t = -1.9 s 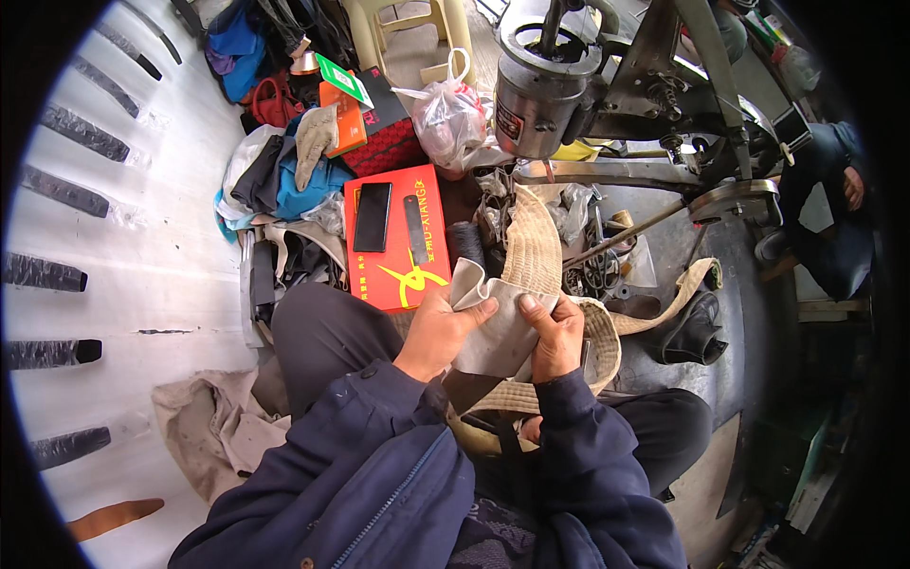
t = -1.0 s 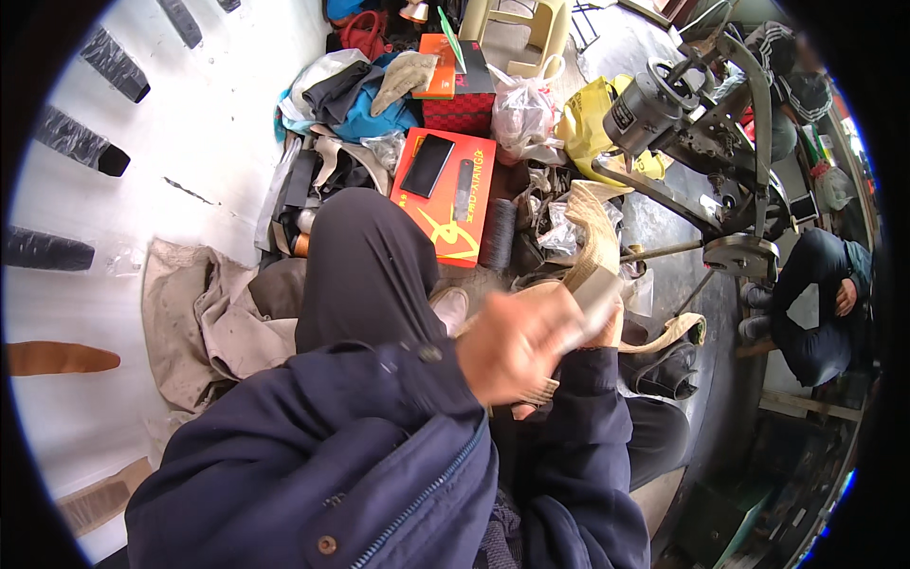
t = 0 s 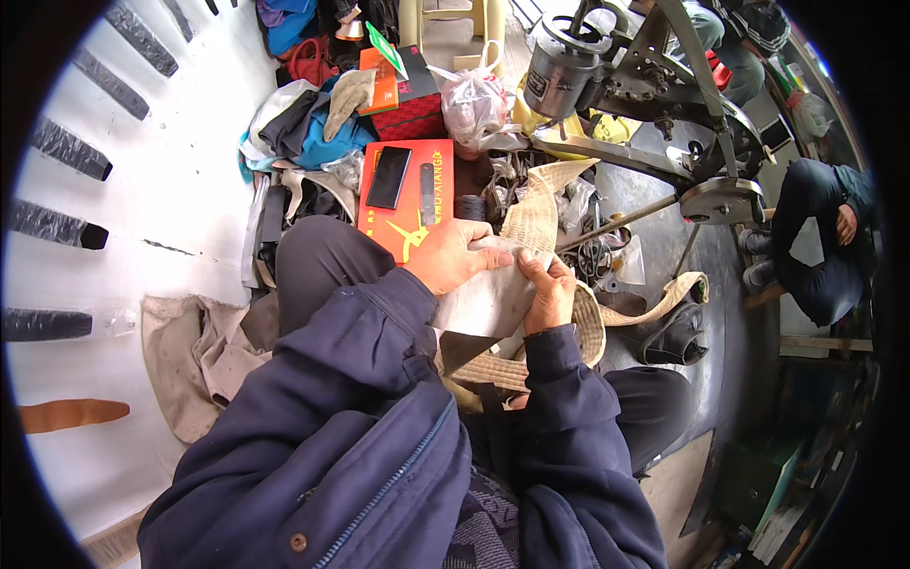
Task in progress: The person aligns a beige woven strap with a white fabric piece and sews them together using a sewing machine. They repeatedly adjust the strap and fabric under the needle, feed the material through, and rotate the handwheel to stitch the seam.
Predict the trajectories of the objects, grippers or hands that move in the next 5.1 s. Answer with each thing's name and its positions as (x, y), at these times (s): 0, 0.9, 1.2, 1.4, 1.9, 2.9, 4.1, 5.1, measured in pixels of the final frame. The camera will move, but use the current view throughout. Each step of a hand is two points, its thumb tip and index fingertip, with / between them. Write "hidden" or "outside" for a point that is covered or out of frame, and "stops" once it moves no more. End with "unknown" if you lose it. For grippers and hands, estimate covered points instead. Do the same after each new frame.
beige woven strap: (532, 230) (514, 216) (524, 226) (530, 223) (485, 307) (496, 261) stops
white fabric piece: (488, 293) (476, 274) (481, 285) (484, 284) (496, 228) (492, 191) stops
left hand: (511, 260)/(498, 254) (480, 235)/(489, 235) (489, 244)/(497, 245) (498, 246)/(506, 245) (497, 188)/(506, 192) (493, 146)/(507, 152) stops
right hand: (525, 254)/(520, 245) (473, 304)/(476, 287) (523, 264)/(512, 262) (535, 246)/(521, 250) (536, 180)/(522, 187) (537, 151)/(520, 165) (618, 143)/(626, 138) (752, 215)/(759, 220)

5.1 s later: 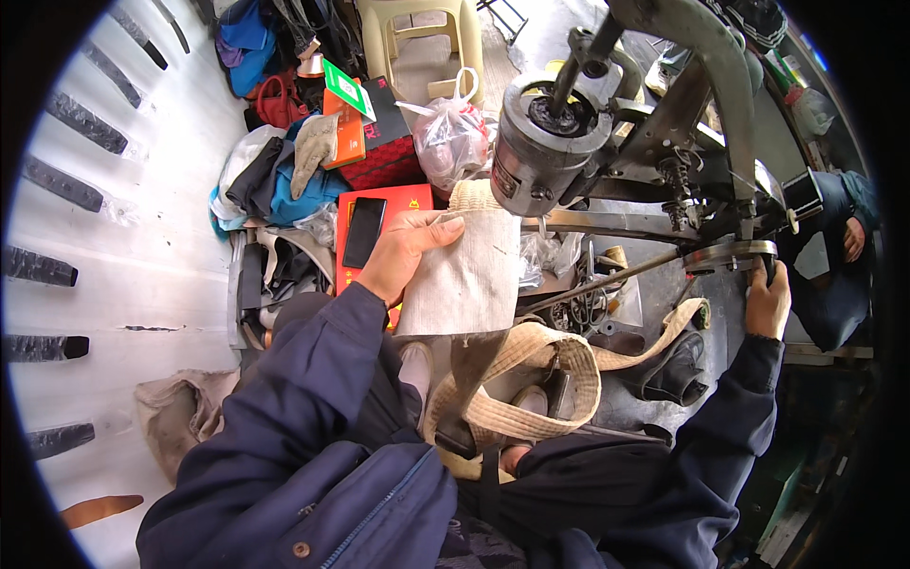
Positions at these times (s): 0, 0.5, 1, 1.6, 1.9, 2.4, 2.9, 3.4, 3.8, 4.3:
left hand: (458, 222)/(477, 228) (460, 220)/(477, 222) (465, 219)/(481, 231) (463, 221)/(479, 228) (469, 224)/(464, 197) (453, 229)/(494, 214) (503, 224)/(482, 229) (505, 231)/(473, 230) stops
right hand: (760, 260)/(767, 262) (577, 258)/(582, 239) (525, 215)/(535, 207) (528, 233)/(539, 232) (519, 252)/(526, 250) (504, 247)/(509, 253) (506, 248)/(514, 250) (709, 278)/(719, 269) (760, 265)/(763, 272) (766, 266)/(764, 275)

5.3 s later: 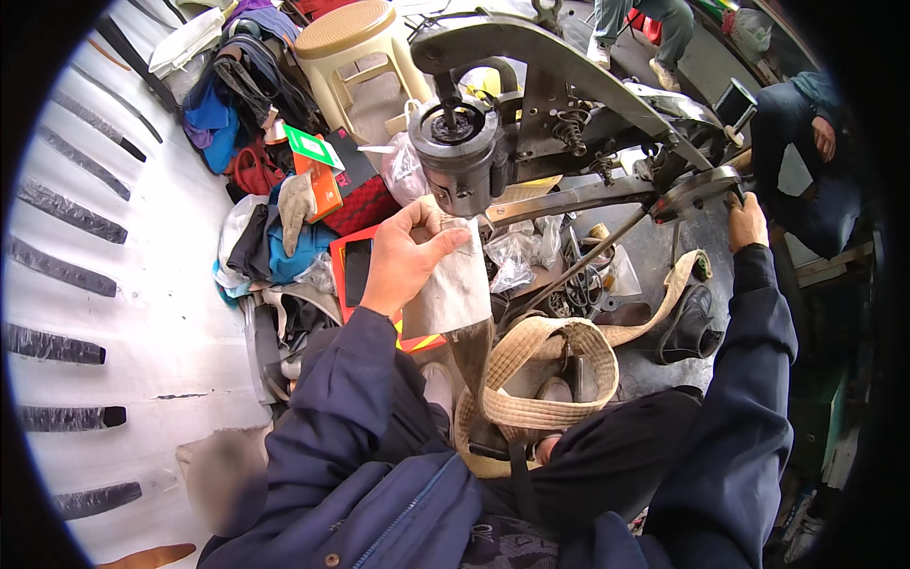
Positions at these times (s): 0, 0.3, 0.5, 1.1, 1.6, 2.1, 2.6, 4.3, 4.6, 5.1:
beige woven strap: (472, 350) (473, 347) (472, 349) (472, 349) (471, 349) (470, 352) (463, 356) (460, 364) stops
white fabric piece: (454, 282) (454, 281) (454, 280) (455, 281) (453, 285) (445, 286) (433, 277) (423, 270) (409, 269) (411, 267)
left hand: (467, 233)/(435, 240) (465, 235)/(433, 241) (467, 234)/(436, 240) (469, 234)/(435, 240) (467, 235)/(431, 241) (465, 236)/(430, 239) (402, 261)/(371, 231) (427, 287)/(425, 273) (420, 289)/(424, 281) (412, 286)/(423, 281)
right hand: (732, 192)/(740, 202) (730, 192)/(737, 203) (731, 190)/(741, 200) (731, 191)/(739, 206) (666, 231)/(672, 242) (470, 278)/(455, 290) (453, 288)/(446, 297) (462, 383)/(452, 364) (460, 355)/(454, 344) (457, 355)/(452, 330)

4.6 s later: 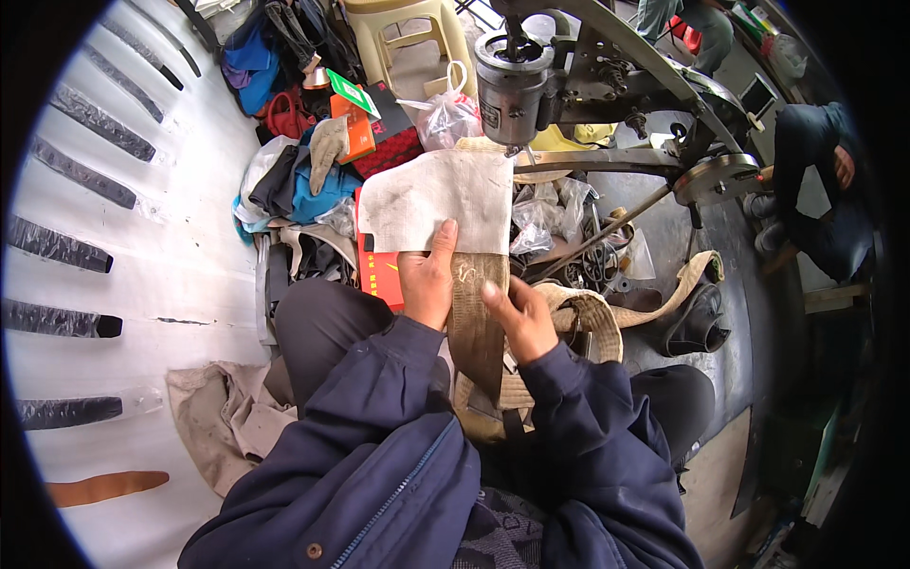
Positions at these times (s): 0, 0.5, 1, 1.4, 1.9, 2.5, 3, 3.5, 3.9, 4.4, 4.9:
beige woven strap: (478, 306) (474, 306) (475, 306) (476, 308) (464, 289) (468, 299) (471, 301) (479, 305) stops
white fabric piece: (441, 202) (443, 201) (440, 198) (439, 203) (462, 197) (479, 192) (484, 200) (487, 209) (486, 210) (488, 213) (483, 218)
left hand: (450, 221)/(453, 218) (442, 216)/(451, 218) (443, 219)/(448, 213) (438, 227)/(448, 224) (459, 306)/(471, 323) (473, 200)/(429, 175) (497, 188)/(463, 171) (483, 167)/(479, 169) (482, 168)/(482, 168) (480, 164)/(491, 162) (478, 164)/(492, 160)
right hand: (480, 294)/(474, 286) (478, 293)/(474, 270) (494, 233)/(502, 262) (484, 247)/(486, 262) (469, 241)/(475, 254) (472, 243)/(478, 254) (480, 245)/(483, 257) (488, 251)/(486, 255) (491, 253)/(488, 254) (506, 253)/(504, 253) (536, 180)/(574, 172)

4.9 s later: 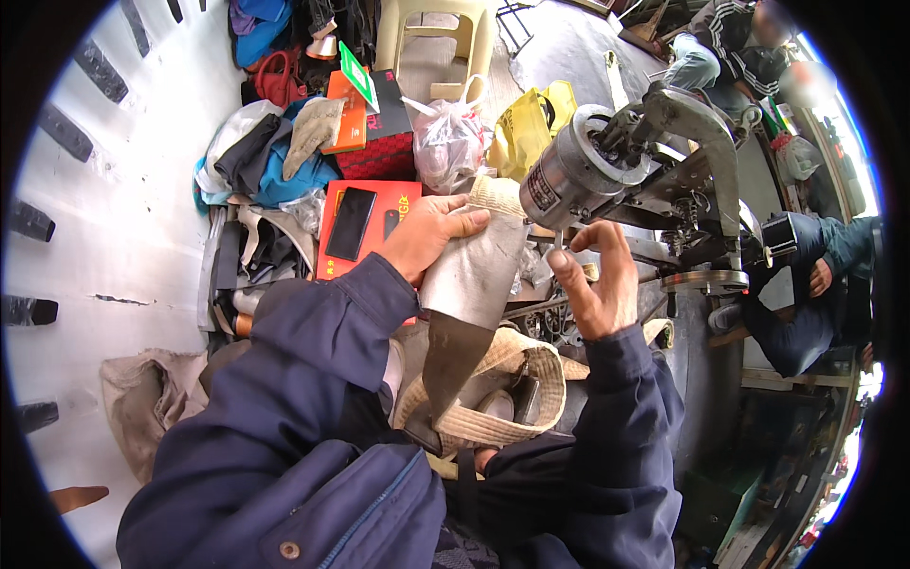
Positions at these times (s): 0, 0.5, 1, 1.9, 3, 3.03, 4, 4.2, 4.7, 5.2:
left hand: (488, 213)/(499, 207) (489, 213)/(503, 206) (485, 215)/(500, 202) (482, 213)/(494, 195) (479, 211)/(490, 193) (479, 211)/(490, 193) (481, 209)/(492, 190) stops
right hand: (551, 257)/(585, 252) (568, 226)/(573, 243) (673, 304)/(684, 299) (736, 289)/(738, 292) (708, 292)/(711, 295) (699, 291)/(704, 294) (730, 290)/(732, 294) (717, 293)/(722, 296) (711, 285)/(710, 288) (729, 286)/(728, 291)

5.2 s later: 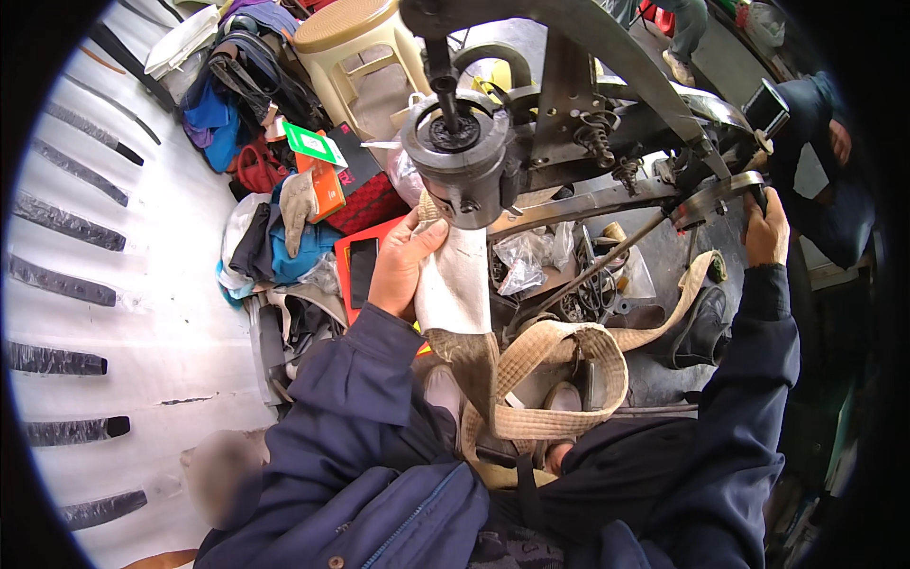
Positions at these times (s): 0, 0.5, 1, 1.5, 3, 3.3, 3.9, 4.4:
right hand: (750, 193)/(752, 199) (728, 209)/(737, 213) (751, 192)/(753, 194) (754, 194)/(758, 201) (723, 220)/(729, 221) (677, 230)/(678, 236) (755, 200)/(758, 202) (682, 233)/(682, 232)

